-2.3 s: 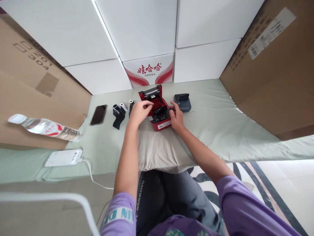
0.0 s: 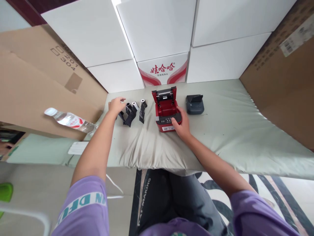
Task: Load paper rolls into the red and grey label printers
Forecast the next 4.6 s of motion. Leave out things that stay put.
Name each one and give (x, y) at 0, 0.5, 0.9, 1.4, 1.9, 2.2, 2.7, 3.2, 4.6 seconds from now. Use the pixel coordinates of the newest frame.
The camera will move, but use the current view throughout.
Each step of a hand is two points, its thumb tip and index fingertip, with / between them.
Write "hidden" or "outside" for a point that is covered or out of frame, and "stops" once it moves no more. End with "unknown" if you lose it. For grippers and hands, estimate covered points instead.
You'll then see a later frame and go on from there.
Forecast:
paper roll with long black tail: (143, 107) (143, 107) (143, 105) (149, 100) (168, 111) (167, 113) (168, 109) stops
right hand: (172, 118)/(176, 107) (172, 118)/(175, 107) (171, 118)/(175, 107) (171, 117)/(175, 107) (173, 116)/(175, 106) (179, 112)/(177, 105) (184, 109)/(180, 105) (182, 109)/(180, 105) (179, 112)/(181, 102)

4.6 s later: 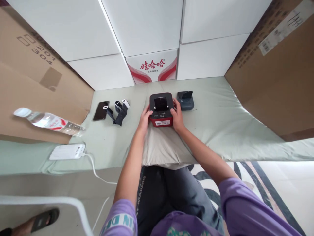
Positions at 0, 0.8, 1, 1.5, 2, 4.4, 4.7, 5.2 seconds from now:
red label printer: (161, 109) (162, 109) (162, 108) (162, 107) (162, 109) (164, 100) (161, 112) (161, 108)
paper roll with long black tail: (160, 104) (160, 104) (160, 104) (159, 103) (156, 104) (130, 108) stops
paper roll with black tail: (126, 105) (126, 105) (126, 105) (126, 105) (126, 105) (123, 105) (122, 87) (170, 96)
left hand: (151, 112)/(152, 102) (151, 113)/(148, 99) (152, 112)/(150, 99) (151, 111)/(151, 99) (150, 108)/(151, 100) (149, 104)/(153, 101) (150, 106)/(151, 100) (150, 106)/(150, 100)
right hand: (171, 108)/(173, 98) (175, 106)/(176, 99) (173, 107)/(172, 101) (169, 101)/(165, 104) (164, 107)/(160, 105) (124, 100)/(123, 100) (128, 86)/(128, 79) (174, 93)/(174, 83)

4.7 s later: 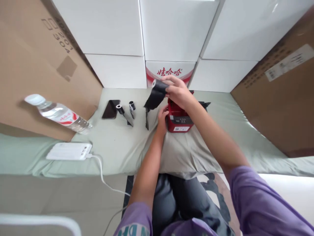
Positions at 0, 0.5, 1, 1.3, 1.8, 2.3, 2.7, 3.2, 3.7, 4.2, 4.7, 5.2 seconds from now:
red label printer: (179, 118) (180, 115) (181, 115) (181, 115) (180, 116) (180, 114) (180, 114) (181, 116) (180, 116) (181, 116) (172, 100) (175, 101)
paper roll with black tail: (158, 89) (204, 104) (199, 101) (185, 100) (179, 113) (180, 117) (181, 117) (176, 94) stops
left hand: (169, 111)/(169, 105) (169, 111)/(169, 106) (169, 111)/(169, 106) (168, 111)/(169, 106) (168, 111)/(169, 106) (169, 110)/(169, 106) (169, 111)/(169, 106) (169, 110)/(168, 105) (171, 112)/(169, 105) (171, 118)/(168, 111) (165, 99)/(164, 95) (177, 120)/(180, 117)
right hand: (160, 89)/(159, 82) (206, 102)/(205, 93) (199, 105)/(195, 94) (185, 104)/(179, 100) (173, 110)/(171, 109) (184, 118)/(181, 118) (182, 113)/(179, 115) (191, 102)/(187, 102) (190, 112)/(189, 104) (183, 128)/(188, 112) (170, 108)/(178, 96) (192, 117)/(207, 105)

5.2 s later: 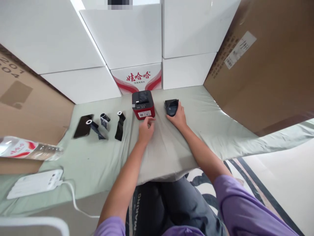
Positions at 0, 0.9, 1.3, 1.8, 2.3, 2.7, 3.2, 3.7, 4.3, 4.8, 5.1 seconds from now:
grey label printer: (172, 108) (158, 132) (159, 132) (157, 136) (156, 134) (157, 134) (156, 133) stops
white roll with grey tail: hidden hidden hidden hidden (156, 130) (157, 130) (127, 126) (105, 118) (107, 116) (110, 119) (110, 119)
left hand: (152, 123)/(153, 120) (154, 138)/(153, 130) (155, 138)/(152, 130) (152, 137)/(150, 130) (147, 127)/(149, 122) (158, 130)/(155, 130) (130, 126)/(126, 122) (108, 117)/(106, 114) (111, 114)/(108, 113) unknown
right hand: (168, 116)/(179, 102) (156, 141)/(166, 122) (156, 141)/(168, 122) (153, 146)/(164, 123) (154, 148)/(163, 123) stops

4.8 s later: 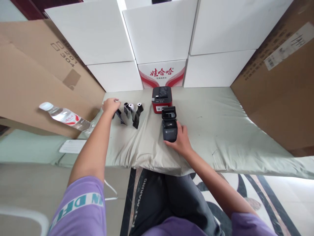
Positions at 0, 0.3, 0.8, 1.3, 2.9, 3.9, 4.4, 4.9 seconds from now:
grey label printer: (170, 127) (170, 126) (169, 126) (171, 128) (172, 130) (178, 125) (188, 104) (188, 106)
paper roll with blue-black tail: hidden (116, 112) (137, 101) (170, 122) (173, 133) (180, 125) (192, 99) (192, 99)
right hand: (166, 141)/(177, 121) (166, 141)/(177, 120) (165, 141)/(176, 120) (183, 110)/(180, 109) (175, 124)/(171, 117) (169, 134)/(180, 121) (181, 109)/(197, 98) (163, 113)/(171, 100)

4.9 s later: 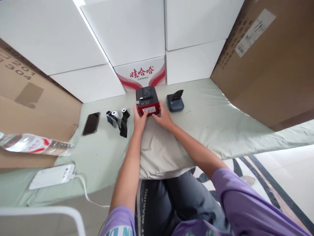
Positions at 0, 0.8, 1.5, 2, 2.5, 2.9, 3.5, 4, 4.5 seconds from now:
red label printer: (147, 101) (150, 113) (150, 113) (149, 112) stops
paper roll with black tail: (147, 93) (147, 93) (147, 93) (147, 93) (150, 107) (151, 106) (104, 105) (100, 120) (101, 126)
left hand: (147, 110)/(137, 102) (139, 118)/(138, 118) (139, 115)/(137, 118) (139, 116)/(138, 117) (144, 113)/(146, 112) (146, 113)/(148, 111) (100, 100)/(99, 96) (103, 120)/(104, 117) (121, 110)/(120, 107)
right hand: (151, 114)/(157, 99) (154, 126)/(158, 109) (156, 118)/(159, 108) stops

